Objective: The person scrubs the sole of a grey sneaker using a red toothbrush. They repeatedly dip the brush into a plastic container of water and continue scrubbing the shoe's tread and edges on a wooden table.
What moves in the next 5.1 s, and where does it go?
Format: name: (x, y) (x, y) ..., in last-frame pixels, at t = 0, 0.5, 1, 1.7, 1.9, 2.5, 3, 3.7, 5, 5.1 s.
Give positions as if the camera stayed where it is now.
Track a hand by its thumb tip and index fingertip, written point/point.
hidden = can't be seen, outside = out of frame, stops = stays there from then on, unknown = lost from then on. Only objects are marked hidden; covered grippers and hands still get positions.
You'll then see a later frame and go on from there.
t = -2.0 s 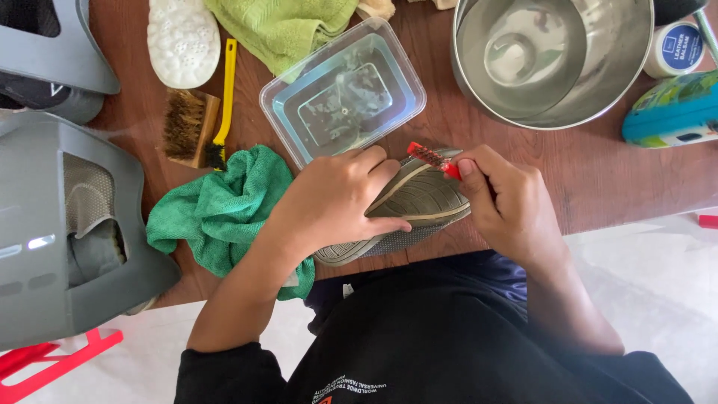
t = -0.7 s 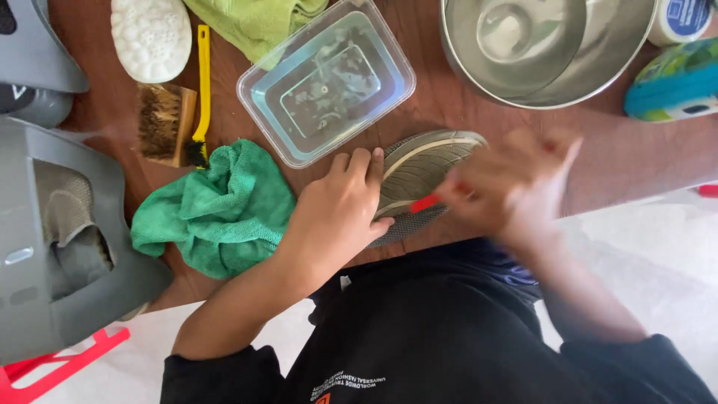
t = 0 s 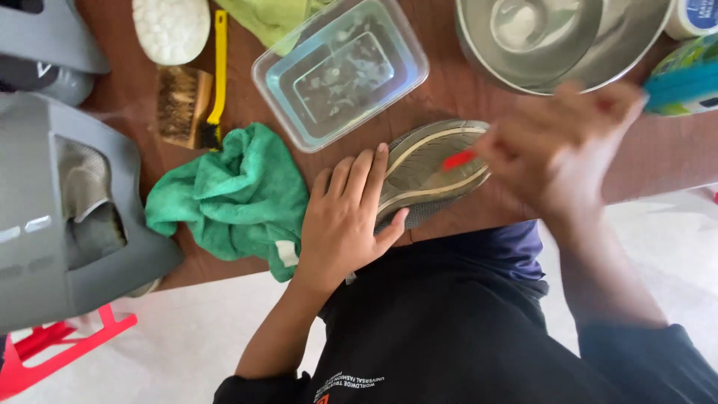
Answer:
red toothbrush-style brush: (468, 156) (417, 191) (468, 159) (446, 190) (458, 188) (449, 197) (447, 205) (441, 195) (408, 191) (406, 195)
grey mesh sneaker with treaded sole: (406, 180) (402, 189) (403, 184) (406, 184) (408, 185) (406, 187) (407, 186) (403, 188) (399, 191) (396, 192)
left hand: (407, 208)/(382, 147) (424, 236)/(380, 154) (425, 234)/(383, 154) (427, 232)/(382, 152) (425, 232)/(383, 153) (424, 235)/(381, 154) (424, 232)/(380, 155) (424, 232)/(379, 155) (419, 235)/(377, 158) (419, 235)/(375, 160)
right hand: (513, 122)/(513, 155) (445, 154)/(455, 195) (505, 124)/(501, 163) (475, 158)/(481, 189) (486, 152)/(486, 181) (482, 166)/(480, 194) (477, 170)/(479, 205) (474, 157)/(474, 186) (444, 163)/(444, 197) (431, 160)/(440, 193)

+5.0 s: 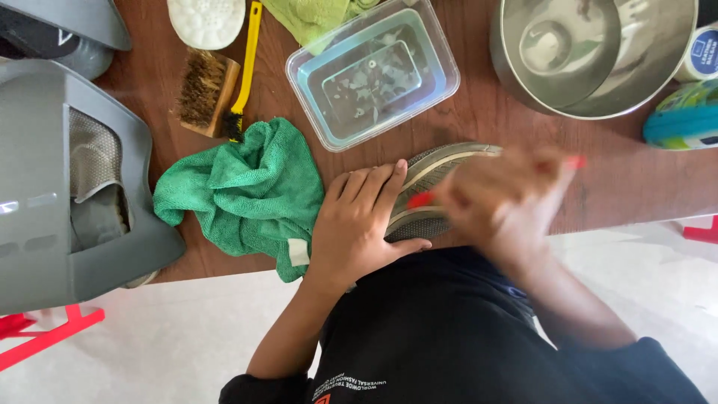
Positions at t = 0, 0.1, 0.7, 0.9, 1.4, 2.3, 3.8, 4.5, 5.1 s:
red toothbrush-style brush: (431, 198) (428, 201) (430, 198) (423, 199) (442, 177) (431, 176) (428, 204) (454, 189) (456, 178)
grey mesh sneaker with treaded sole: (420, 198) (418, 198) (416, 208) (413, 208) (413, 209) (407, 212) (409, 211) (416, 210) (418, 210)
left hand: (435, 243)/(402, 162) (436, 242)/(401, 164) (433, 243)/(399, 178) (433, 243)/(398, 177) (434, 242)/(397, 176) (441, 271)/(390, 180) (444, 242)/(394, 181) (433, 231)/(406, 179) (423, 235)/(408, 181)
right hand: (469, 173)/(467, 206) (455, 170)/(462, 202) (461, 166)/(473, 202) (447, 160)/(451, 193) (468, 136)/(480, 175) (461, 140)/(470, 173) (456, 175)/(467, 203) (485, 154)/(499, 197) (476, 153)/(491, 183)

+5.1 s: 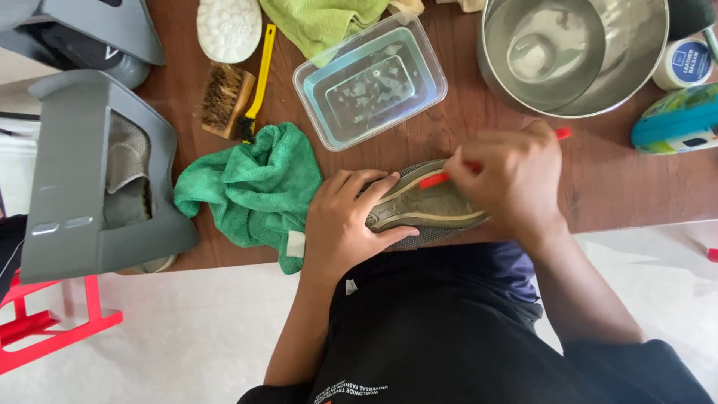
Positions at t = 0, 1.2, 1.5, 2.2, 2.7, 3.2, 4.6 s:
red toothbrush-style brush: (444, 176) (406, 99) (407, 98) (409, 96) (412, 93) (410, 95) (415, 89)
grey mesh sneaker with treaded sole: (408, 205) (403, 188) (403, 181) (397, 182) (396, 180) (396, 178) (394, 175)
left hand: (414, 230)/(399, 177) (420, 207)/(381, 168) (421, 199)/(384, 163) (420, 197)/(385, 165) (417, 197)/(387, 162) stops
right hand: (463, 154)/(476, 180) (415, 106)/(418, 99) (419, 101)/(418, 103) (419, 101)/(419, 96) (420, 96)/(418, 91) (429, 104)/(414, 94) (448, 101)/(426, 91)

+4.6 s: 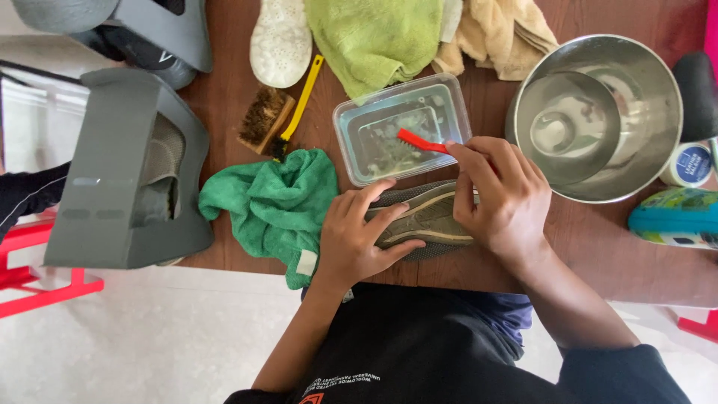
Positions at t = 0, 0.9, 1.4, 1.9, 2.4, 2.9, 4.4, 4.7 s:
red toothbrush-style brush: (443, 148) (523, 226) (501, 229) (476, 234) (481, 228) (497, 243) (471, 239) (456, 238)
grey mesh sneaker with treaded sole: (409, 219) (438, 230) (435, 230) (432, 229) stops
left hand: (424, 239)/(406, 205) (441, 266)/(434, 194) (438, 267)/(433, 196) (435, 276)/(433, 195) (437, 269)/(429, 194) (439, 268)/(429, 196) (433, 268)/(429, 196) (432, 268)/(427, 197)
right hand: (471, 165)/(453, 153) (524, 219)/(544, 239) (517, 212)/(530, 235) (496, 217)/(501, 240) (498, 213)/(506, 234) (517, 228)/(522, 250) (493, 219)/(499, 244) (485, 220)/(484, 238)

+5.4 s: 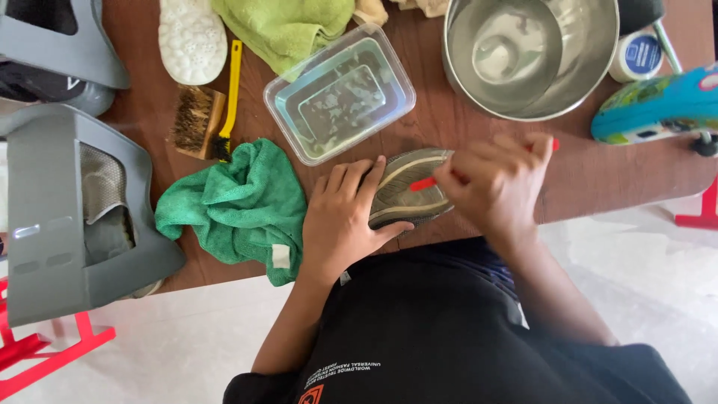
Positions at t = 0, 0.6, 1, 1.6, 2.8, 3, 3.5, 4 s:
red toothbrush-style brush: (434, 181) (413, 181) (410, 181) (407, 183) (404, 178) (398, 186) (411, 178) (399, 177)
right hand: (451, 158)/(456, 176) (428, 158)/(437, 176) (429, 158)/(431, 173) (422, 160)/(430, 175) (414, 149)/(426, 163) (411, 161)/(422, 176) (426, 156)/(435, 169) (413, 154)/(426, 167)

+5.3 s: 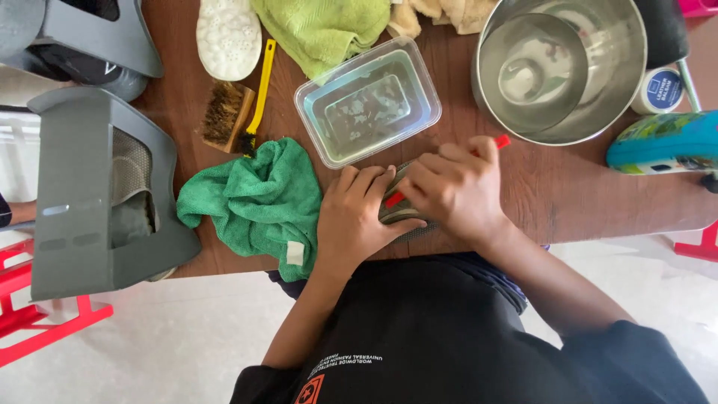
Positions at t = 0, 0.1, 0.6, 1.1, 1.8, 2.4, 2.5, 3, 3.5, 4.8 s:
red toothbrush-style brush: (402, 196) (425, 179) (419, 201) (443, 186) (415, 203) (416, 195) (402, 213) (417, 205) (430, 192) (414, 195)
left hand: (422, 221)/(392, 170) (421, 224)/(393, 169) (424, 222)/(393, 171) (421, 224)/(392, 171) (418, 228)/(395, 172) (415, 230)/(394, 176) stops
right hand: (412, 170)/(419, 185) (442, 157)/(447, 172) (437, 182)/(441, 198) (461, 166)/(466, 181) (434, 185)/(441, 198) (431, 176)/(437, 189) (414, 190)/(421, 202) (431, 181)/(440, 194) (439, 169)/(454, 177) (430, 174)/(439, 185)

